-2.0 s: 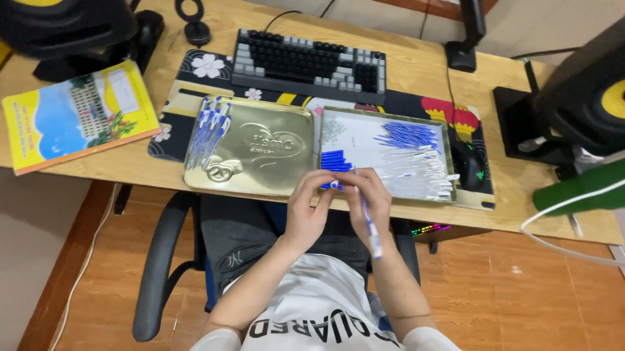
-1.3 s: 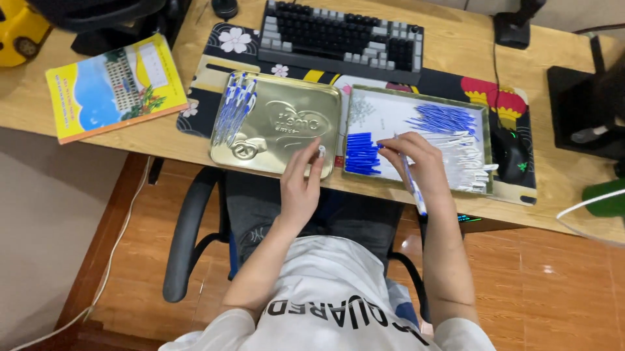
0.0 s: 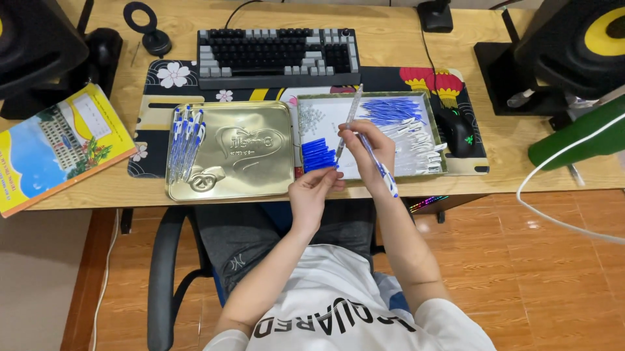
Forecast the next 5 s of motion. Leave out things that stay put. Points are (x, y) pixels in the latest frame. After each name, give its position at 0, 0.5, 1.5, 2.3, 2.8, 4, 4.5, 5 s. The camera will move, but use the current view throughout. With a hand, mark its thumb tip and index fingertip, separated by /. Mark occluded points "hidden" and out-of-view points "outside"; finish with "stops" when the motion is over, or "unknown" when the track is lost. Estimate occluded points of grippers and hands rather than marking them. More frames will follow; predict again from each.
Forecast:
blue and white ballpoint pen: (377, 164) (371, 157) (344, 129) (424, 130) (434, 149) (334, 182) (371, 189) (356, 197)
clear pen barrel with white clip: (350, 119) (348, 107) (310, 112) (411, 126) hidden hidden hidden hidden
clear pen barrel with white clip: hidden hidden hidden hidden hidden (284, 164) (299, 175) (306, 173)
thin blue ink refill: (337, 162) (330, 144) (286, 139) hidden hidden hidden hidden hidden
left hand: (335, 173)/(337, 167) (323, 172)/(323, 168) (291, 169)/(295, 167) (261, 159)/(266, 148) (213, 140)/(206, 131) (281, 172)/(285, 155) (293, 173)/(296, 164) (301, 173)/(293, 162)
right hand: (343, 130)/(341, 127) (339, 130)/(335, 127) (303, 119)/(299, 120) (409, 109)/(402, 103) (414, 140)/(414, 131) (301, 156)/(298, 145) (346, 153)/(316, 153) (317, 179)/(317, 172)

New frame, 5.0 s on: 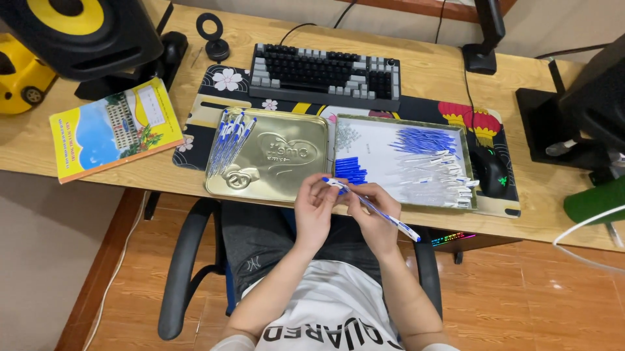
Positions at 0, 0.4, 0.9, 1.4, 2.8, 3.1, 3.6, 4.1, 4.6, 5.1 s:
blue and white ballpoint pen: (388, 217) (385, 220) (390, 229) (387, 238) (380, 201) (459, 153) (402, 166) (379, 132) (392, 145) (428, 246)
clear pen barrel with white clip: (342, 187) (341, 189) (344, 192) (356, 197) (360, 156) (440, 95) (372, 141) (359, 111) (372, 116) (394, 199)
thin blue ink refill: hidden hidden hidden hidden hidden (357, 163) (345, 163) outside (343, 256) (377, 202)
left hand: (337, 187)/(330, 175) (335, 188)/(330, 178) (342, 193)/(334, 183) (353, 201)/(357, 195) (348, 189)/(350, 185) (342, 186)/(343, 182) (336, 182)/(336, 179) (306, 340)/(319, 335) (350, 297)/(356, 297) (379, 211)/(382, 214)
right hand: (352, 194)/(352, 188) (348, 194)/(348, 189) (359, 194)/(353, 192) (363, 193)/(359, 190) (350, 165)/(349, 165) (426, 101)/(415, 107) (351, 141)/(355, 150) (352, 120)/(352, 129) (364, 121)/(360, 132) (383, 195)/(374, 184)

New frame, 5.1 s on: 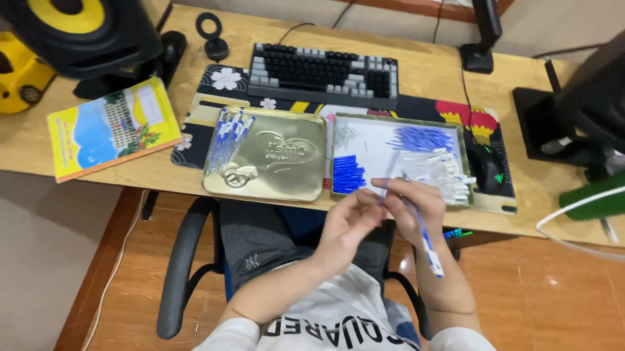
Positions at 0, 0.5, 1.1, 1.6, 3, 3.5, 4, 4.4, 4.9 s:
blue and white ballpoint pen: (426, 241) (438, 171) (446, 160) (458, 182) hidden hidden hidden (434, 249) (387, 224)
clear pen barrel with white clip: (393, 195) (413, 132) (441, 135) (439, 160) hidden hidden hidden hidden hidden
thin blue ink refill: (376, 198) (411, 131) hidden hidden hidden hidden hidden hidden hidden
left hand: (378, 207)/(380, 210) (368, 195)/(361, 169) (491, 300)/(469, 265) (454, 296)/(470, 259) (257, 152)/(259, 145) (256, 153)/(256, 148) (253, 155)/(247, 144) (243, 150)/(239, 137) (338, 207)/(352, 188)
right hand: (382, 191)/(373, 181) (431, 142)/(426, 136) (438, 150)/(441, 139) (450, 173)/(450, 166) (440, 269)/(423, 265) unknown

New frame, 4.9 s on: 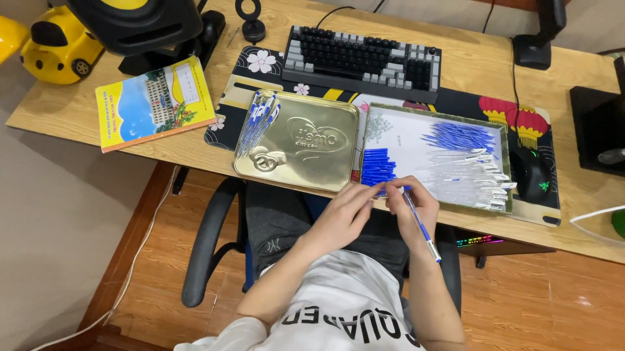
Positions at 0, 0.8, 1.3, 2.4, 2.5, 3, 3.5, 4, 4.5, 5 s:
blue and white ballpoint pen: (420, 224) (409, 234) (409, 229) (412, 195) (398, 209) (450, 178) (436, 169) (409, 126) (436, 168) (510, 165)
clear pen barrel with white clip: (383, 192) (367, 183) (365, 182) (336, 172) (366, 169) (433, 126) (409, 134) (395, 104) (415, 136) (487, 152)
thin blue ink refill: hidden hidden hidden hidden hidden (393, 174) (385, 167) (347, 161) (408, 132) hidden
left hand: (369, 201)/(386, 183) (356, 181)/(358, 171) (363, 180)/(364, 172) (316, 160)/(312, 151) (333, 164)/(329, 161) (377, 193)/(383, 190) (370, 188)/(375, 186) (355, 183)/(360, 183) (357, 179)/(362, 174) (278, 136)/(278, 127)
right hand: (385, 186)/(384, 181) (376, 198)/(378, 188) (377, 192)/(375, 186) (378, 166)/(375, 163) (370, 180)/(366, 171) (421, 135)/(419, 139) (394, 141)/(395, 142) (386, 117)/(388, 117) (416, 146)/(411, 139) (495, 155)/(491, 149)

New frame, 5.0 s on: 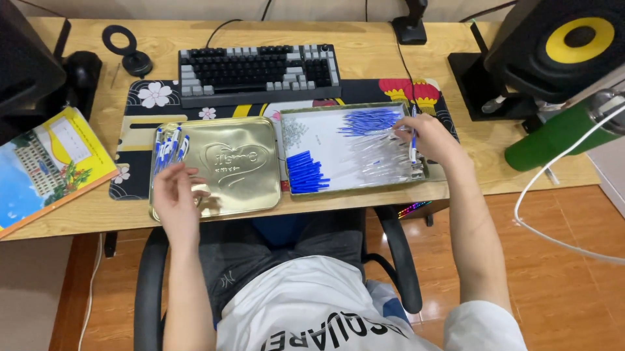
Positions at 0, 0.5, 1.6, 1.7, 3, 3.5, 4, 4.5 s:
blue and white ballpoint pen: (413, 139) (418, 158) (347, 223) (353, 227) (336, 219) (330, 202) (321, 211) (333, 188)
clear pen barrel with white clip: hidden hidden (282, 206) (284, 206) (305, 195) (263, 187) (288, 177) (308, 150)
left hand: (184, 174)/(181, 164) (195, 166)/(182, 165) (285, 205)/(282, 192) (281, 202)/(273, 191) (305, 197)/(301, 190) (260, 187)/(260, 179) (254, 182)/(252, 180) (295, 188)/(299, 178)
right hand: (398, 133)/(394, 128) (401, 160)/(400, 151) (317, 192)/(296, 190) (322, 195)/(296, 195) (315, 194)/(308, 186) (300, 184)/(300, 179) (287, 194)/(286, 191) (301, 162)/(299, 163)

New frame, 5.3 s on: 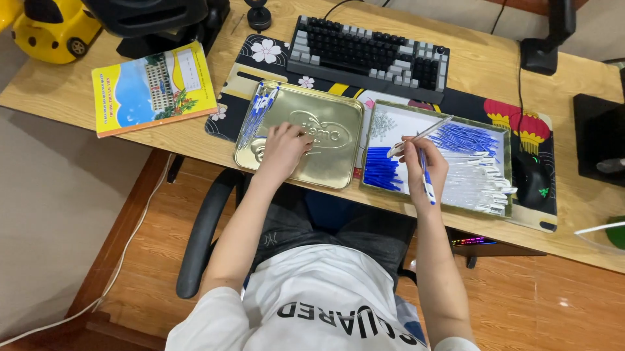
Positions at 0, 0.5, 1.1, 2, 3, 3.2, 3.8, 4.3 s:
blue and white ballpoint pen: (427, 178) (472, 186) (514, 187) (505, 217) (401, 180) (452, 158) (482, 174) (491, 306)
clear pen barrel with white clip: (420, 136) (474, 139) (500, 151) (480, 184) hidden hidden hidden hidden
thin blue ink refill: (318, 167) (318, 167) (308, 134) (306, 137) (370, 149) (445, 137) hidden hidden
left hand: (310, 147)/(311, 145) (393, 133)/(388, 133) (297, 145)/(292, 144) (290, 149)/(292, 137) (348, 153)/(347, 132) (293, 120)/(287, 105) (272, 104)/(272, 99) (287, 112)/(292, 90)
right hand: (408, 143)/(403, 142) (460, 146)/(458, 145) (509, 161)/(510, 155) (485, 200)/(488, 190) (391, 156)/(386, 150) (457, 142)/(450, 140) (460, 139)/(449, 130) (481, 311)/(449, 300)

